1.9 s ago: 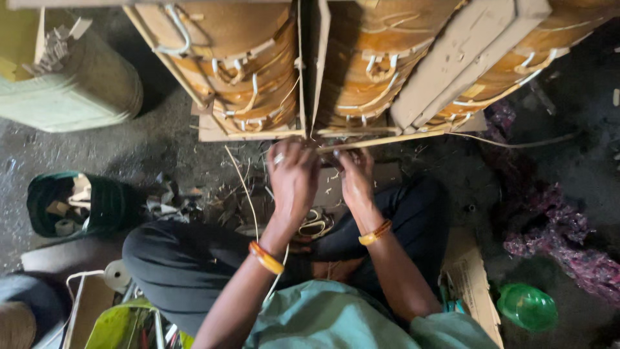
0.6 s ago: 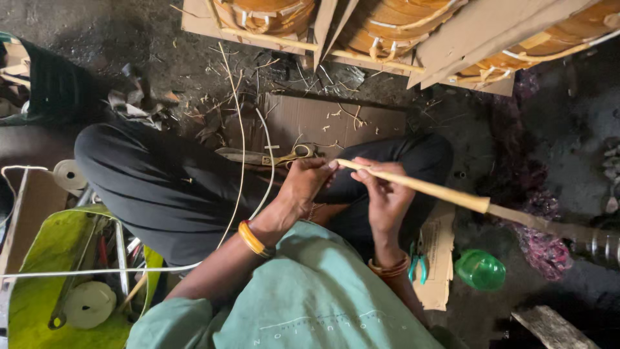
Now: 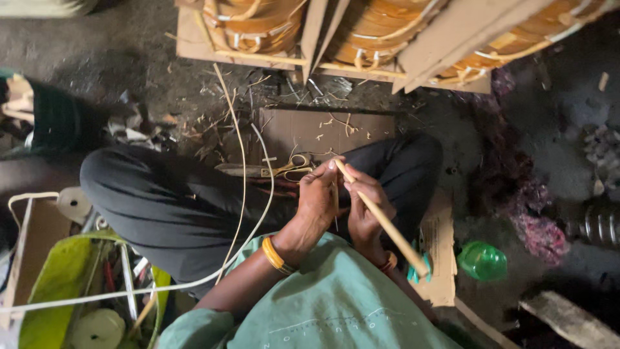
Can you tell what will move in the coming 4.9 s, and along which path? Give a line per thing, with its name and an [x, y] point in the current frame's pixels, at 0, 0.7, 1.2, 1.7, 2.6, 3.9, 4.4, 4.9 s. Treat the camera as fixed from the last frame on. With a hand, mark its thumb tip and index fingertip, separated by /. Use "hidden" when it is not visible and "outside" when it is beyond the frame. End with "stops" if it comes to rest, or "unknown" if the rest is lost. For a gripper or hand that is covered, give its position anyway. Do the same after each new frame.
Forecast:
bent paper-sleeved lead wire: [380, 215] [365, 223] [388, 206] [418, 189] [417, 181] [411, 174] [407, 171] [406, 168]
steel knife: hidden hidden hidden [375, 223] [357, 211] [376, 213] [371, 208] [348, 214]
left hand: [333, 162]/[342, 157] [303, 213]/[334, 207] [328, 233]/[335, 231] [358, 214]/[368, 210] [356, 208]/[367, 201] [354, 217]/[355, 189] [352, 220]/[350, 190] [352, 221]/[350, 194]
right hand: [351, 181]/[354, 182] [407, 231]/[403, 210] [385, 258]/[387, 257] [381, 239]/[384, 232] [358, 232]/[365, 219] [378, 229]/[380, 222] [372, 232]/[373, 223] [365, 233]/[365, 226]

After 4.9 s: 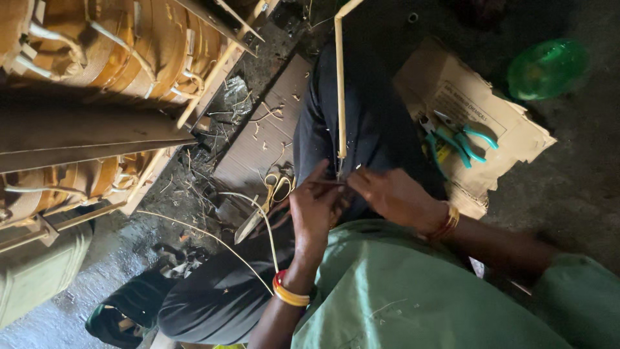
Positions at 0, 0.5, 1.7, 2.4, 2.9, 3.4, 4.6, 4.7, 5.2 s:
bent paper-sleeved lead wire: [341, 87] [349, 88] [366, 90] [366, 99] [371, 102] [382, 98] [371, 100] [376, 100] [379, 90]
steel knife: [337, 182] [374, 138] [379, 140] [377, 141] [381, 140] [389, 138] [382, 138] [384, 138] [387, 124]
left hand: [341, 188]/[324, 162] [340, 189]/[329, 166] [335, 193]/[334, 167] [346, 178]/[348, 182] [344, 174]/[345, 171] [337, 170]/[337, 165] [341, 184]/[351, 181] [344, 184]/[353, 183] [347, 165]/[346, 168]
right hand: [369, 180]/[362, 175] [360, 156]/[354, 147] [354, 164]/[356, 159] [357, 156]/[349, 160] [362, 154]/[358, 163] [365, 149]/[358, 152] [359, 151]/[352, 153] [362, 152]/[355, 155] [365, 135]/[361, 139]

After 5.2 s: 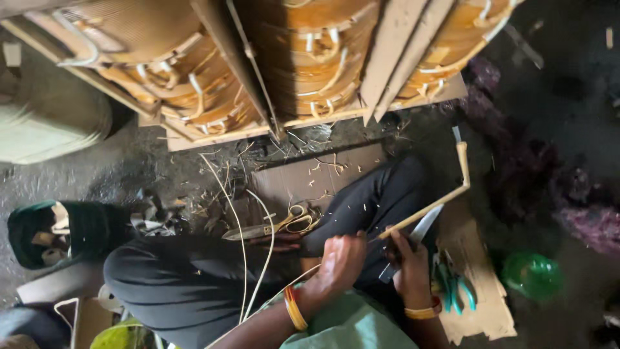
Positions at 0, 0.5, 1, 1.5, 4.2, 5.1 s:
bent paper-sleeved lead wire: [423, 210] [454, 202] [346, 214] [62, 334] [268, 226] [251, 287]
steel knife: [415, 238] [444, 227] [374, 217] [415, 162] hidden hidden
left hand: [363, 246]/[359, 248] [341, 257]/[350, 244] [259, 309]/[256, 290] outside outside outside/[39, 280]
right hand: [394, 233]/[387, 234] [419, 225]/[411, 223] [358, 213]/[353, 219] [403, 184]/[411, 185] unknown

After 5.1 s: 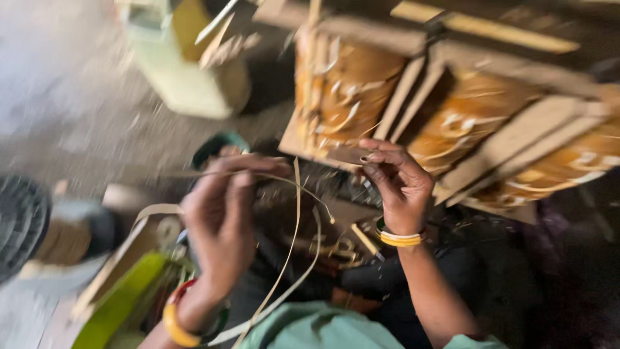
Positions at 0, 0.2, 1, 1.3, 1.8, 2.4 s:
bent paper-sleeved lead wire: [365, 239] [392, 249] [386, 219] [392, 220] [408, 222] [466, 205]
small brown cardboard spacer with hole: [349, 155] [457, 88] hidden hidden [545, 104] [493, 188]
left hand: [240, 179]/[261, 171] [373, 114]/[391, 104] [549, 101]/[585, 92] [561, 102]/[584, 93] [413, 212]/[410, 172] [452, 214]/[461, 209]
right hand: [367, 168]/[370, 158] [473, 129]/[483, 104] unknown

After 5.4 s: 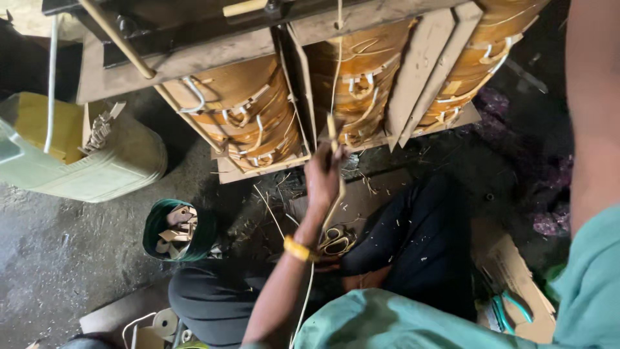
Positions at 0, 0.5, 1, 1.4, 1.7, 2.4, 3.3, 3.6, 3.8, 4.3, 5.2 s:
bent paper-sleeved lead wire: [337, 160] [339, 136] [345, 132] [338, 102] [350, 93] [332, 99] [330, 106] [330, 105] [332, 104] [363, 89] [365, 83]
small brown cardboard spacer with hole: hidden hidden [354, 115] [335, 120] [348, 115] [344, 123] [331, 125] [332, 126] [335, 126] [353, 119] [354, 115]
left hand: [339, 155]/[341, 149] [344, 133]/[343, 127] [349, 118]/[334, 96] [365, 141]/[358, 113] [312, 141]/[305, 122] [311, 142]/[306, 141] [311, 144]/[304, 138] [310, 146]/[305, 138] [311, 152]/[302, 138] [314, 158]/[302, 150] [319, 155]/[312, 149]

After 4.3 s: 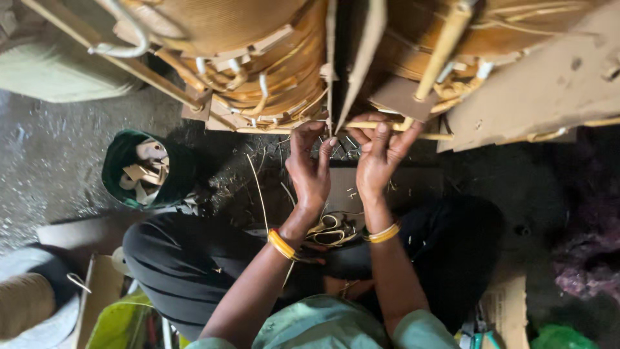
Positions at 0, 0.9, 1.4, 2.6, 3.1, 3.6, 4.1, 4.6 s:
bent paper-sleeved lead wire: [439, 58] [448, 52] [458, 67] [436, 65] [420, 66] [441, 61] [454, 57] [448, 50]
small brown cardboard spacer with hole: [404, 98] [409, 95] [412, 106] [399, 104] [391, 102] [403, 100] [408, 101] [404, 93]
large cardboard divider sheet: [330, 63] [330, 63] [330, 63] [330, 63] [330, 63] [319, 54] [346, 40] [327, 60]
large cardboard divider sheet: [362, 58] [362, 58] [362, 58] [362, 58] [362, 58] [373, 52] [409, 35] [376, 53]
left hand: [331, 140]/[317, 125] [339, 140]/[332, 131] [339, 140]/[331, 135] [313, 145]/[304, 129] [331, 146]/[327, 119] [315, 144]/[301, 127] [333, 151]/[325, 109] [311, 146]/[309, 119]
right hand: [384, 125]/[417, 108] [398, 125]/[412, 105] [394, 130]/[414, 113] [391, 130]/[397, 108] [383, 123]/[388, 111] [381, 122]/[381, 113] [374, 120]/[379, 107] [381, 121]/[382, 109]

